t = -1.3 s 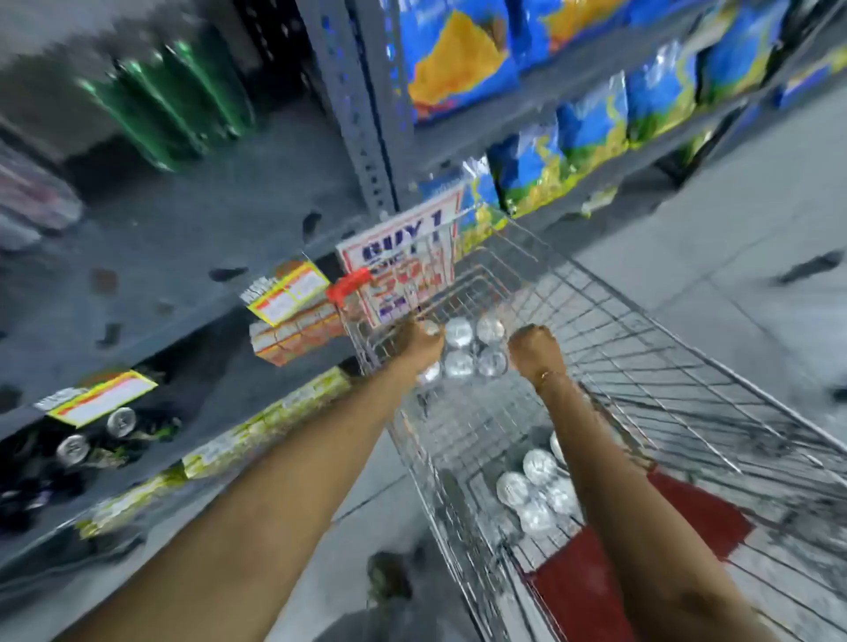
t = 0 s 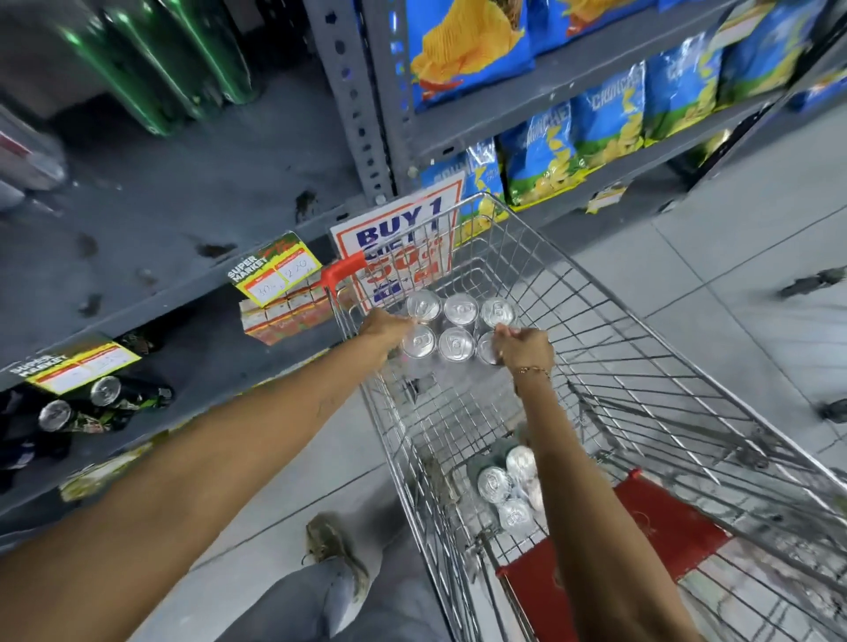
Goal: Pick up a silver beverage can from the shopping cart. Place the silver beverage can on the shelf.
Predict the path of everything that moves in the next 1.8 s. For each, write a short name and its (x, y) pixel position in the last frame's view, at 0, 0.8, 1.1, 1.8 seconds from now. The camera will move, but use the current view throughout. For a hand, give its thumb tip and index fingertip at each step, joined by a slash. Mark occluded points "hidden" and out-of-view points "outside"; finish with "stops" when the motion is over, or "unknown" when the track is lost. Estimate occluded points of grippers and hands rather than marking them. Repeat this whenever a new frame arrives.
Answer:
six-pack of silver Diet Coke cans: (455, 335) (198, 269) outside outside
left hand: (418, 321)/(389, 320) (88, 239)/(110, 264) outside outside
right hand: (495, 325)/(496, 345) (258, 169)/(301, 226) (2, 162)/(57, 199) outside

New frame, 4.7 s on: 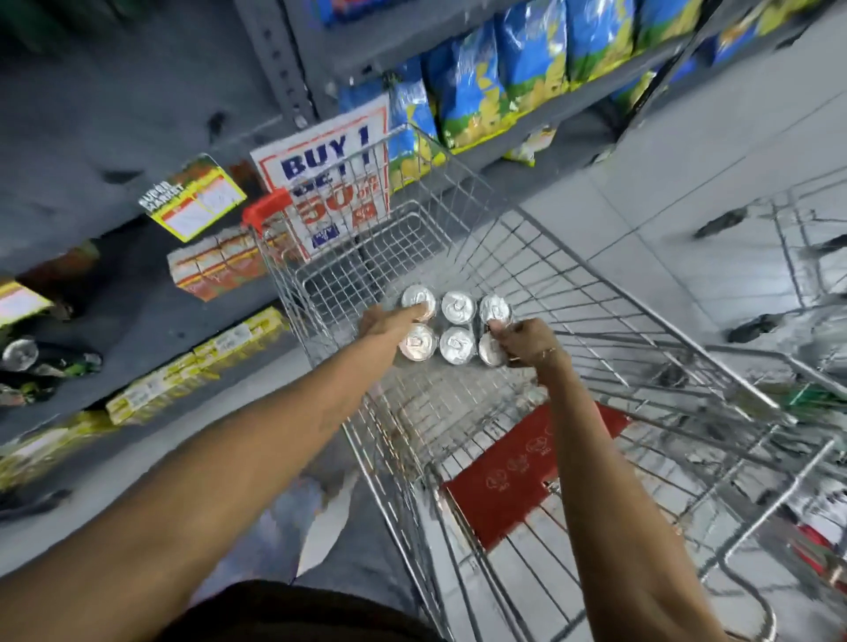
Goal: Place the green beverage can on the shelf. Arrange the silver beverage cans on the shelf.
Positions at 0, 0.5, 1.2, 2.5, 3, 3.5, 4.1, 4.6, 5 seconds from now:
six-pack of green cans: (454, 331) (301, 203) outside (54, 71) (86, 67) (104, 80) (100, 78) (88, 77) (88, 77)
left hand: (431, 302)/(396, 316) (221, 166)/(216, 192) outside outside/(28, 117) outside/(62, 123) outside/(63, 127) outside/(64, 117) outside outside
right hand: (487, 322)/(505, 350) (358, 167)/(401, 217) outside/(87, 4) outside/(78, 9) outside/(124, 29) (173, 26)/(144, 40) (179, 31)/(151, 51) (141, 100)/(145, 132) outside

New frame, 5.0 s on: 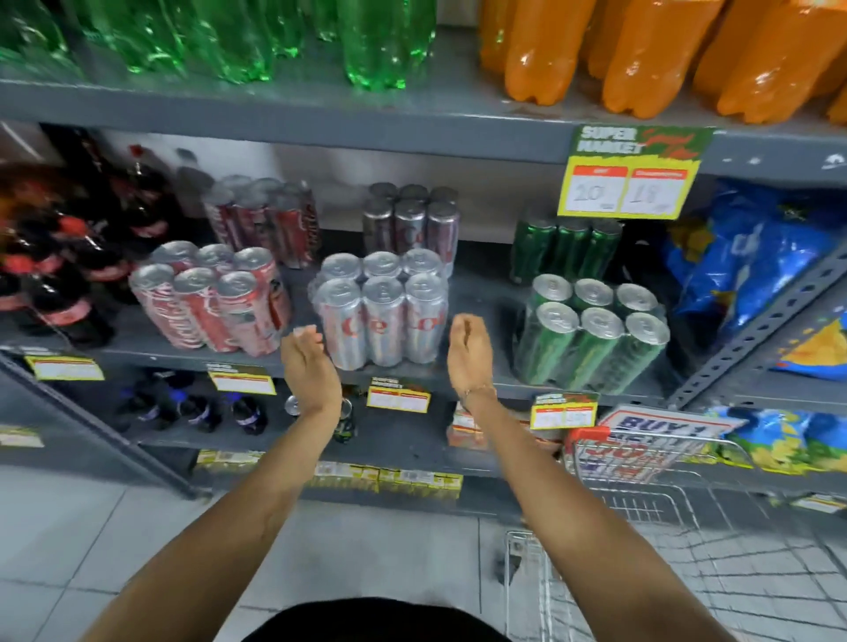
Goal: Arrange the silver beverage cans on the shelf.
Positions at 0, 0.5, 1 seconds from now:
left hand: (301, 331)/(324, 332) (306, 298)/(340, 296) (316, 300)/(349, 299)
right hand: (459, 323)/(450, 330) (456, 284)/(420, 289) (455, 309)/(431, 308)

